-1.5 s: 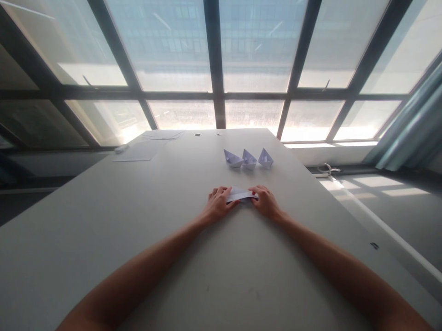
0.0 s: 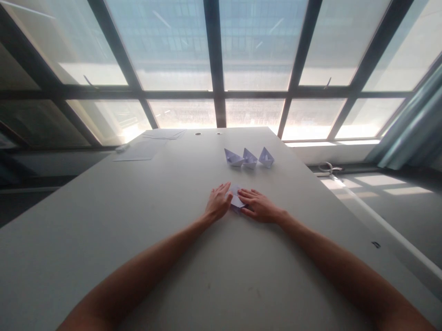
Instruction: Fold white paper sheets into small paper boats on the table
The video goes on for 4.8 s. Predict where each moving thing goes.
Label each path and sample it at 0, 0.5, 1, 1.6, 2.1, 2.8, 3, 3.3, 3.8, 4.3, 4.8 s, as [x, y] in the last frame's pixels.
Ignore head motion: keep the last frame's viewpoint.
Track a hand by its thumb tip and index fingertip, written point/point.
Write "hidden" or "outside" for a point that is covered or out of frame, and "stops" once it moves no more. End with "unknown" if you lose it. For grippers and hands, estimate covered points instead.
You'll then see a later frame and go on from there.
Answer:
white origami paper: [235, 199] [242, 198] [242, 201] [239, 202] [238, 204] [235, 198] [243, 199] [245, 197] [241, 198] [241, 199] [245, 202]
left hand: [231, 193]/[231, 183] [242, 208]/[240, 191] [242, 207]/[246, 193] [236, 201]/[240, 191] [237, 201]/[239, 189] [227, 190]/[233, 182] [239, 204]/[243, 192] [241, 207]/[243, 191] [236, 197]/[239, 199] [231, 193]/[235, 189] [241, 206]/[247, 193]
right hand: [243, 210]/[235, 196] [247, 200]/[246, 188] [243, 204]/[239, 190] [244, 205]/[239, 191] [241, 209]/[233, 197] [244, 204]/[237, 193] [249, 200]/[243, 189] [255, 193]/[250, 188] [247, 196]/[243, 197] [251, 192]/[247, 189] [250, 196]/[244, 189]

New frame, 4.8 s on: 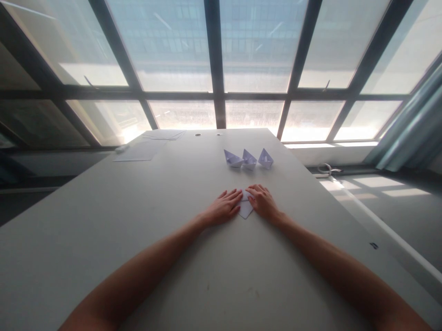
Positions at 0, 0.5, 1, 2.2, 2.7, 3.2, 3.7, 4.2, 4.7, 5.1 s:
white origami paper: [244, 203] [242, 202] [241, 202] [243, 204] [240, 200] [242, 201] [239, 195] [241, 201] stops
left hand: [241, 207]/[246, 194] [244, 211]/[245, 192] [242, 210]/[235, 191] [238, 202]/[241, 201] [239, 204]/[239, 196] [241, 210]/[245, 196] [231, 212]/[252, 204] [234, 201]/[239, 202] [239, 207]/[237, 193] [241, 208]/[239, 193]
right hand: [249, 198]/[244, 190] [240, 205]/[239, 191] [250, 197]/[249, 187] [246, 200]/[242, 199] [242, 208]/[244, 215] [245, 200]/[239, 198] [252, 195]/[244, 189] [247, 199]/[246, 197] [248, 198]/[250, 196] [243, 203]/[249, 193]

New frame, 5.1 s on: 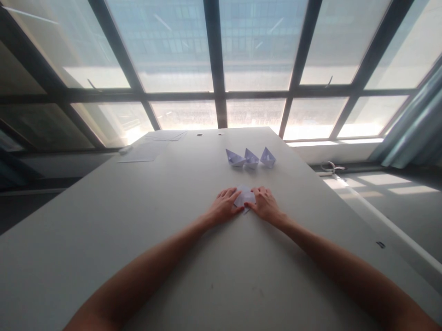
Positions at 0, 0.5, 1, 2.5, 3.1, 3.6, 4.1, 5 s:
left hand: [243, 207]/[242, 192] [243, 207]/[241, 190] [241, 196]/[239, 198] [237, 194]/[240, 191] [242, 205]/[246, 194] [243, 206]/[241, 191] [237, 201]/[229, 189] [240, 202]/[237, 199]
right hand: [246, 202]/[251, 192] [249, 201]/[256, 194] [249, 194]/[251, 192] [250, 194]/[250, 199] [252, 198]/[245, 196] [244, 205]/[242, 192] [247, 202]/[249, 190] [245, 202]/[246, 193]

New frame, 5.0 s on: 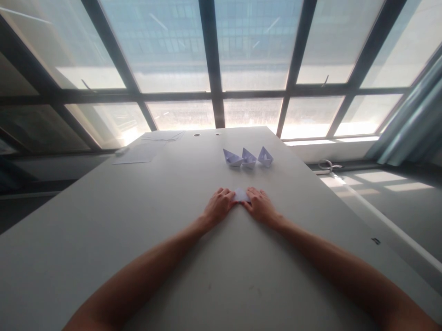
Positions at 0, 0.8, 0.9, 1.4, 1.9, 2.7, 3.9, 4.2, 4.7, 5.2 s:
white origami paper: [240, 196] [242, 194] [242, 194] [240, 198] [239, 199] [239, 198] [240, 205] [242, 211] stops
left hand: [238, 202]/[235, 199] [234, 197]/[238, 185] [234, 198]/[236, 180] [231, 198]/[239, 190] [238, 201]/[241, 190] [242, 205]/[239, 190] [244, 205]/[245, 198] [244, 201]/[236, 209] [243, 199]/[236, 209] [241, 195]/[238, 206]
right hand: [243, 202]/[244, 193] [250, 195]/[248, 181] [250, 194]/[247, 185] [246, 196]/[237, 192] [240, 207]/[236, 193] [243, 204]/[238, 191] [241, 201]/[244, 203] [241, 199]/[248, 206] [242, 198]/[250, 207] [244, 197]/[252, 205]

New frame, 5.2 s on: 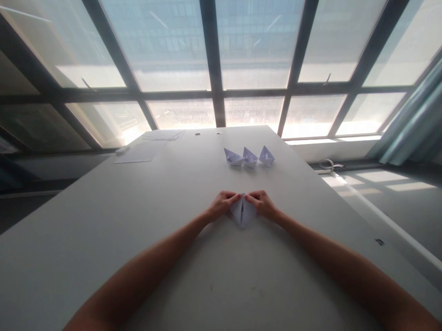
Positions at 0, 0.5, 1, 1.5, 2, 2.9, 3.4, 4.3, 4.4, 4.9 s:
white origami paper: [242, 210] [243, 213] [241, 197] [239, 188] [234, 186] [236, 195] [240, 205] [232, 184] [232, 184] [231, 195]
left hand: [242, 195]/[239, 205] [244, 199]/[240, 206] [231, 185]/[233, 190] [217, 178]/[218, 184] [227, 183]/[227, 178] [240, 195]/[241, 193] [225, 179]/[228, 179] [242, 197]/[245, 200] [240, 194]/[242, 196] [218, 177]/[219, 178]
right hand: [245, 196]/[253, 205] [243, 200]/[250, 208] [252, 187]/[256, 198] [259, 180]/[259, 188] [249, 190]/[251, 191] [240, 204]/[246, 210] [241, 207]/[250, 212] [240, 199]/[244, 209] [240, 202]/[244, 210] [243, 207]/[247, 213]

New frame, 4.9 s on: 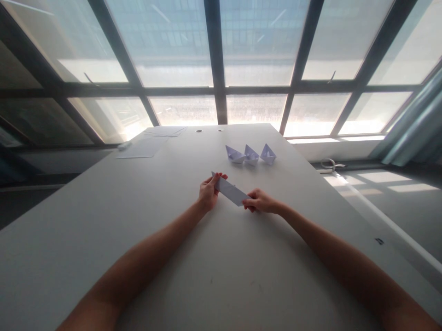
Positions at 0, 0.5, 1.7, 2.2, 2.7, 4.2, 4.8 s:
white origami paper: [232, 191] [233, 181] [245, 193] [246, 193] [240, 192] stops
left hand: [219, 173]/[220, 175] [240, 190]/[241, 189] [245, 195]/[242, 177] [249, 198]/[246, 183] [238, 192]/[244, 186] [243, 195]/[244, 196] [238, 198]/[241, 195]
right hand: [243, 204]/[247, 209] [240, 199]/[245, 206] [247, 192]/[249, 200] [245, 189]/[248, 200] [248, 186]/[249, 198] [249, 195]/[246, 186] [249, 193]/[248, 184]

